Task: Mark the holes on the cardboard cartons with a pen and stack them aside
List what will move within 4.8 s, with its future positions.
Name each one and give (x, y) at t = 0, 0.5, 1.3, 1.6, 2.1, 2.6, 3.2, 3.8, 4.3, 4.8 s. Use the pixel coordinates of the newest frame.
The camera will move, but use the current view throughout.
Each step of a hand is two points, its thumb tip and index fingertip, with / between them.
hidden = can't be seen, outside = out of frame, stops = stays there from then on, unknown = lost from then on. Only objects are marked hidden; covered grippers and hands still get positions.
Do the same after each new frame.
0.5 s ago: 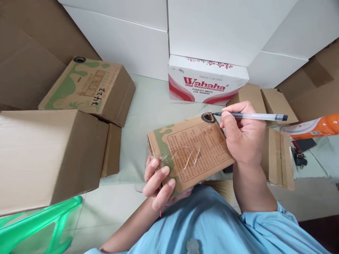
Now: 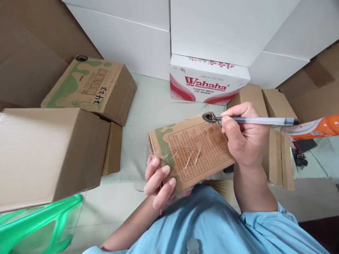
green-printed coconut carton: hidden (194, 151) (176, 152) (173, 150) (243, 144) (262, 157) (250, 151) (250, 151) (264, 153) (262, 149)
black and clear pen: (257, 121) (273, 123) hidden hidden hidden (206, 152) stops
brown carton with taped seam: (281, 159) (281, 159) (281, 159) (281, 159) (281, 159) (281, 159) (281, 159) (281, 159) (291, 155) (298, 149)
right hand: (224, 117)/(222, 123) (250, 112)/(247, 110) (210, 156)/(201, 146) (204, 182)/(206, 141) unknown

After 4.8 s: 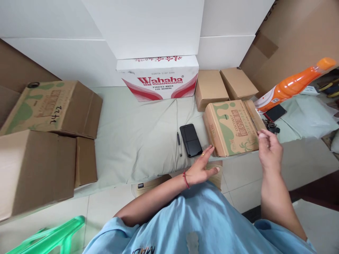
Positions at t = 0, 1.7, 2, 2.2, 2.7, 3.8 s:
green-printed coconut carton: (231, 128) (112, 142) (109, 156) (98, 156) (114, 149) (96, 169)
black smartphone: (191, 140) (191, 140) (191, 140) (186, 141) (194, 139) (113, 172)
brown carton with taped seam: (256, 119) (248, 126) stops
left hand: (221, 171)/(216, 147) (123, 213)/(86, 196) (119, 190)/(94, 191) (68, 208)/(11, 218) (129, 176)/(129, 157) (133, 190)/(134, 174)
right hand: (260, 135)/(260, 131) (156, 157)/(156, 137) (170, 145)/(165, 142) (186, 144)/(197, 130) (195, 151)/(205, 137) (142, 181)/(156, 136)

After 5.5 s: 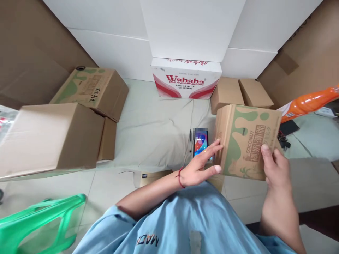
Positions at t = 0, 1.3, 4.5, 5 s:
green-printed coconut carton: (246, 141) (245, 132) stops
plain brown carton: (53, 139) hidden (143, 172) (148, 166)
right hand: (260, 146)/(258, 146) (191, 154)/(192, 145) (182, 188)/(175, 175) (181, 191)/(175, 171)

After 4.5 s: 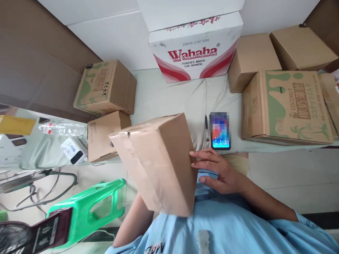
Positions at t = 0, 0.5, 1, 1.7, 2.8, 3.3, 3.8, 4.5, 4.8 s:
black and clear pen: (207, 127) (207, 127) (207, 127) (207, 127) (207, 127) (207, 127) (205, 127) (207, 113) (178, 107)
plain brown carton: (158, 164) (162, 157) (166, 133) (180, 114) (195, 138) (172, 140) (167, 137) (173, 137) (174, 136)
right hand: (200, 182)/(190, 167) (199, 186)/(189, 163) (201, 163)/(193, 136) (201, 138)/(198, 119) (212, 132)/(206, 133) (205, 134)/(191, 126) (204, 125)/(202, 123) (211, 112)/(205, 110) (190, 109)/(199, 98)

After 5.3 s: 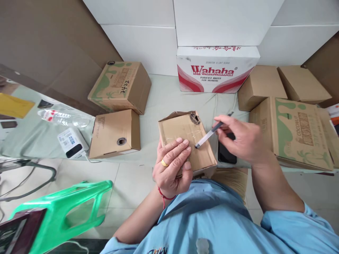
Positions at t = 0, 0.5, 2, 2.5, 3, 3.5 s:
black and clear pen: (213, 131) (238, 121) (214, 132) (211, 137) stops
black smartphone: (227, 150) (227, 150) (227, 150) (228, 146) (229, 147) (262, 160)
plain brown carton: (187, 143) (187, 143) (189, 142) (186, 137) (191, 137) (193, 135)
left hand: (186, 161)/(194, 150) (186, 162)/(194, 151) (186, 161)/(194, 152) (189, 160)/(198, 154) (191, 163)/(201, 159) (198, 153)/(208, 149)
right hand: (216, 132)/(212, 123) (210, 112)/(211, 113) (218, 130)/(209, 127) (218, 155)/(236, 145) (221, 155)/(234, 143) (237, 167)/(247, 139)

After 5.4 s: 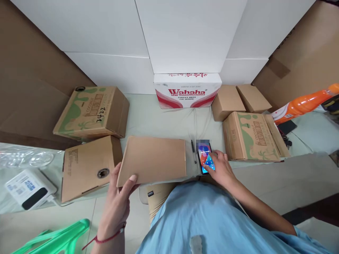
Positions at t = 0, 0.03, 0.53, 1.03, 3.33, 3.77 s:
black smartphone: (206, 157) (206, 157) (199, 148) stops
plain brown carton: (154, 160) (153, 160) (181, 161) (209, 123) (213, 114) (213, 114)
small flat brown box: (90, 168) (90, 168) (90, 168) (90, 168) (170, 143) (177, 155)
left hand: (133, 174)/(123, 162) (134, 174)/(125, 162) (159, 167)/(147, 144) (182, 142)/(183, 134) unknown
right hand: (204, 164)/(207, 153) (203, 163)/(206, 152) (211, 172)/(203, 145) (220, 136)/(219, 135) (187, 153)/(185, 144) (204, 152)/(192, 158)

